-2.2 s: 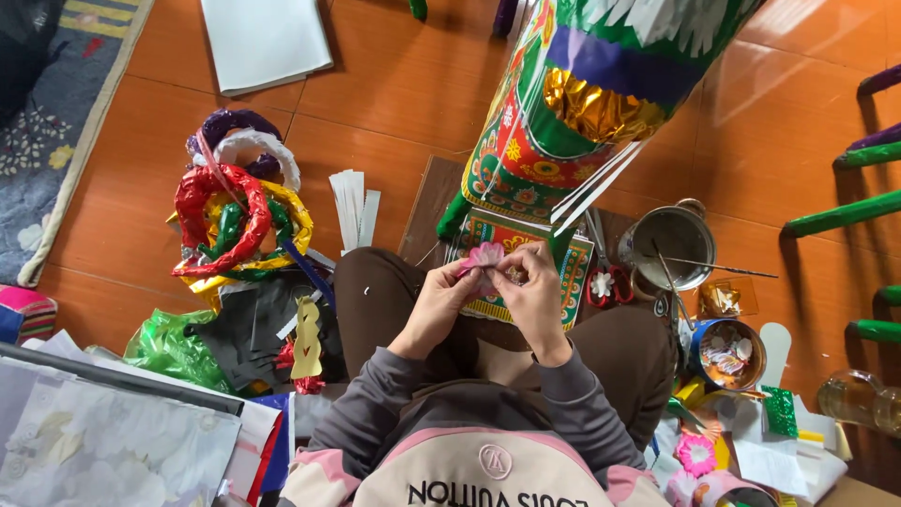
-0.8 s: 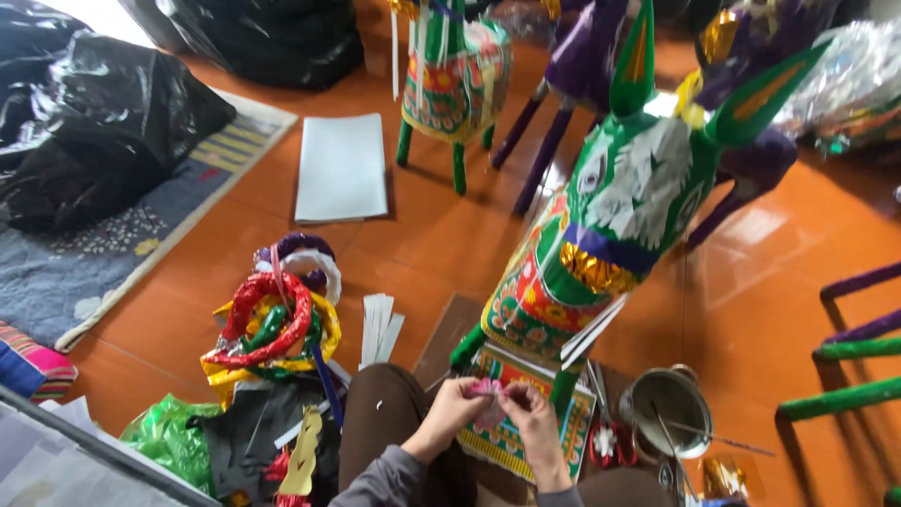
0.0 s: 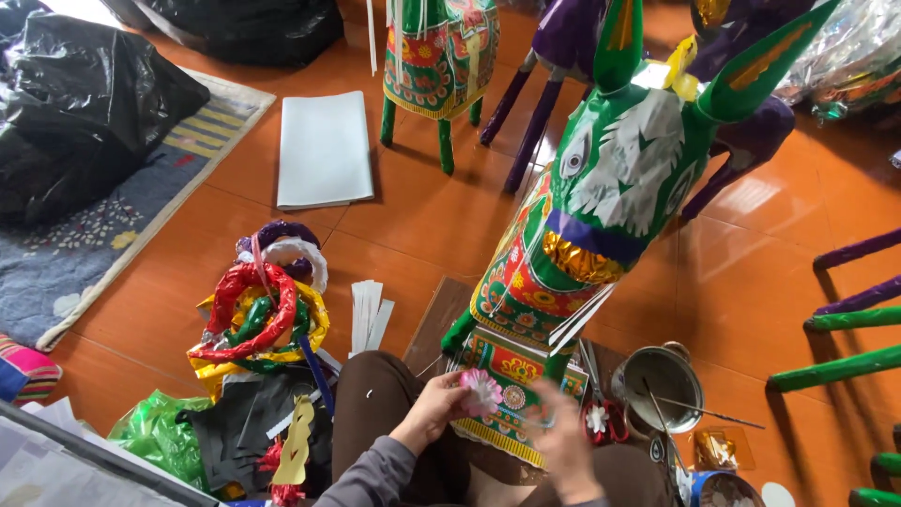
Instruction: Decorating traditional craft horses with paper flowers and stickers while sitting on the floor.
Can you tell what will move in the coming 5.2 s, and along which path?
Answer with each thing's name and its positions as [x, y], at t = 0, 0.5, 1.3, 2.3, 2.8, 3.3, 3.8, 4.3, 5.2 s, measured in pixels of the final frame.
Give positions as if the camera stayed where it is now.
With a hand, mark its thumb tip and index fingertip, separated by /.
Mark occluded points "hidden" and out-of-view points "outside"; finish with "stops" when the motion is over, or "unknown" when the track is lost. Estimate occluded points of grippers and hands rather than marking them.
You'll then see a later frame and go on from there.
pink and white paper flower: [479, 392] [482, 382] [463, 370] [478, 380] [501, 381] [555, 405] [529, 406] [572, 366] [552, 366]
thin dark glue brush: [662, 420] [653, 402] [591, 402] [513, 423] hidden hidden hidden hidden hidden
left hand: [471, 389]/[478, 373] [471, 377]/[479, 373] [449, 365]/[458, 359] [464, 380]/[471, 382] [486, 377]/[487, 380] [535, 391]/[544, 400] [511, 400]/[543, 411] [514, 379]/[529, 327] [532, 376]/[544, 373]
right hand: [527, 421]/[530, 382] [656, 425]/[661, 408] [603, 431]/[600, 414] [527, 463]/[521, 444] [583, 472]/[575, 447] [600, 416]/[650, 388] [552, 416]/[561, 415] [608, 374]/[599, 370] [567, 370]/[572, 361]

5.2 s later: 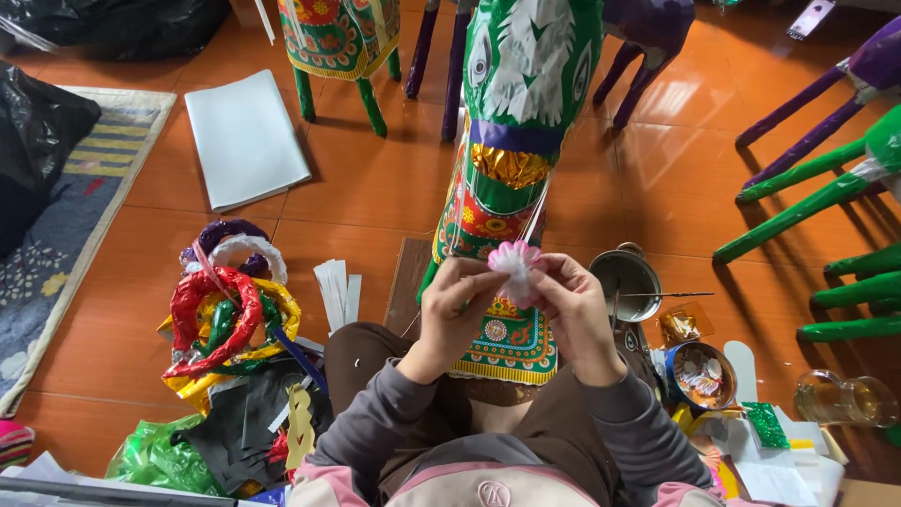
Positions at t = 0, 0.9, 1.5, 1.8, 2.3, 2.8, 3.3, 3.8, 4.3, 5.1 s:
pink and white paper flower: [515, 269] [487, 321] [491, 321] [497, 319] [498, 326] [493, 324] [485, 325] [479, 325] [479, 323] [527, 31]
left hand: [500, 282]/[508, 274] [491, 325]/[487, 320] [486, 314]/[481, 312] [490, 315]/[486, 311] [491, 320]/[487, 317] [489, 323]/[483, 311] [494, 328]/[475, 307] [492, 317]/[472, 300] [490, 320]/[472, 297] [510, 31]/outside
right hand: [530, 270]/[533, 262] [579, 292]/[577, 286] [580, 289]/[586, 274] [506, 336]/[500, 302] [503, 323]/[499, 314] [517, 325]/[521, 325] [498, 326]/[506, 324] [496, 328]/[511, 280] [492, 316]/[513, 273] outside

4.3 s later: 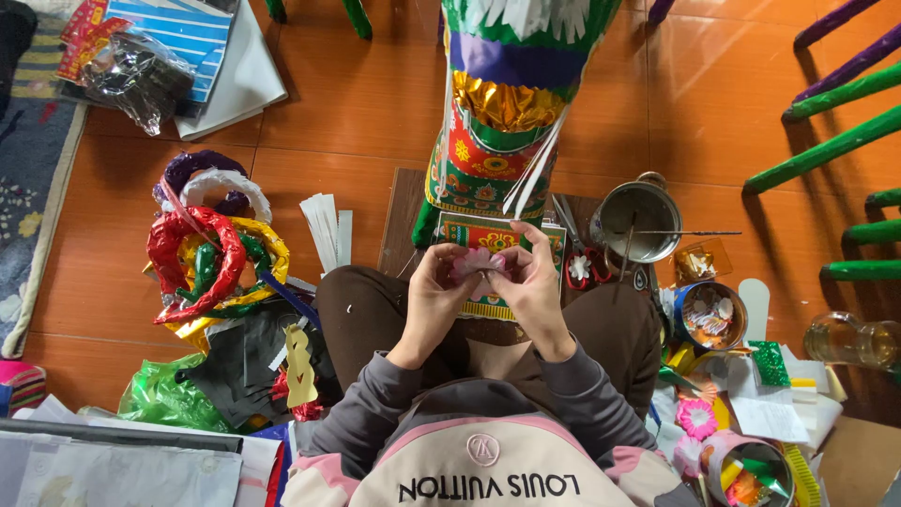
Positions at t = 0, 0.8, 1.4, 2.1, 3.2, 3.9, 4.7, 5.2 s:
pink and white paper flower: [477, 266] outside outside outside outside outside outside outside
decorated green paper horse: [500, 120] [500, 120] [500, 120] [500, 120] [500, 120] [500, 120] [488, 129] [522, 135]
left hand: [484, 276]/[465, 250] outside outside outside outside outside [442, 226]/[428, 192] [444, 220]/[434, 207]
right hand: [487, 272]/[512, 222] outside outside outside outside outside [526, 235]/[540, 208] [529, 232]/[528, 214]

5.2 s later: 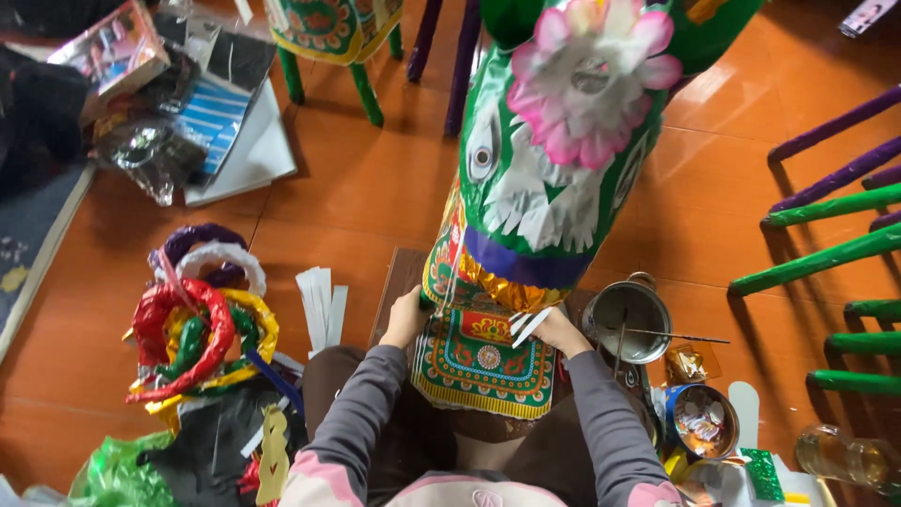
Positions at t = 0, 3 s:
decorated green paper horse: [514, 239] [680, 101]
plain green paper horse: [845, 246] outside
right hand: [517, 332]/[517, 313] [857, 187]/[894, 189]

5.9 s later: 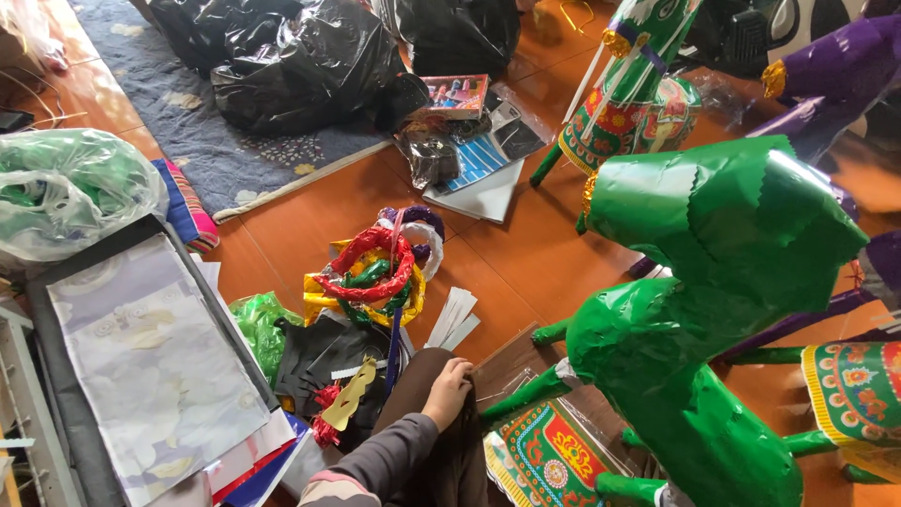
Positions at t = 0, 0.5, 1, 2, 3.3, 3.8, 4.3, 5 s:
plain green paper horse: [662, 352] [662, 352] [662, 362] [664, 374] [677, 375] [654, 359] [660, 369] [661, 367]
thin dark glue brush: hidden hidden hidden [710, 345] hidden hidden [652, 479] [603, 481]
left hand: [466, 383]/[471, 366] [479, 377]/[477, 374] [526, 408]/[524, 365] [524, 412]/[531, 381] [529, 413]/[533, 384] [525, 412]/[530, 381] [532, 410]/[540, 380] [317, 239]/[306, 202]

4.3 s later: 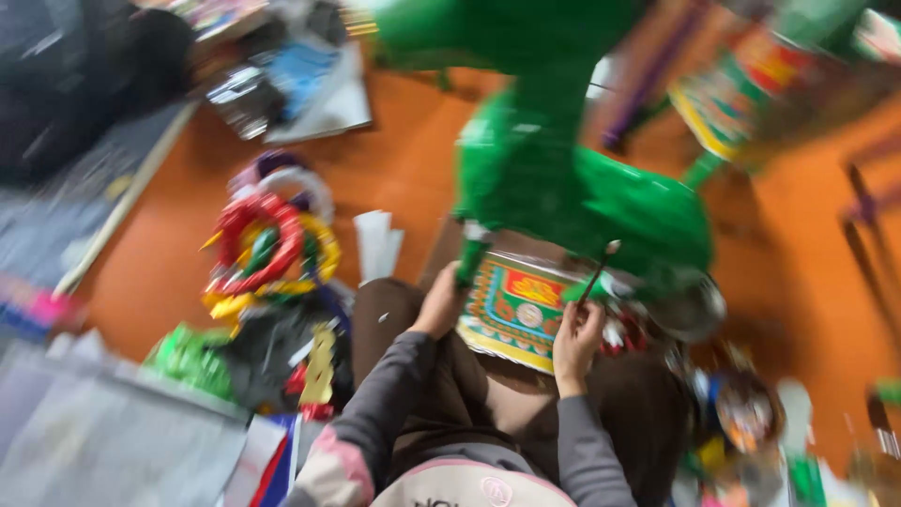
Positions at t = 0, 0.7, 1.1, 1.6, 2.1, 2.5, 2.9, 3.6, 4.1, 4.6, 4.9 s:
thin dark glue brush: [593, 279] [555, 305] [551, 312] [594, 313] [634, 314] [506, 261] hidden hidden hidden [658, 328] [651, 342]
left hand: [475, 284]/[467, 256] [163, 256]/[117, 225] [272, 220]/[271, 210] [487, 286]/[471, 259] [491, 286]/[470, 261] [485, 289]/[471, 266] [486, 289]/[470, 268] [480, 286]/[467, 266] [486, 285]/[466, 256] [478, 338]/[477, 330] [499, 367]/[505, 349]
right hand: [572, 303]/[579, 302] [571, 344]/[568, 328] [548, 319]/[541, 313] [659, 344]/[658, 336] [648, 317]/[646, 316] [508, 285]/[511, 283] [595, 318]/[583, 314] [645, 333]/[643, 327] [684, 332]/[689, 328] [669, 351]/[658, 343] [655, 363]/[653, 350]

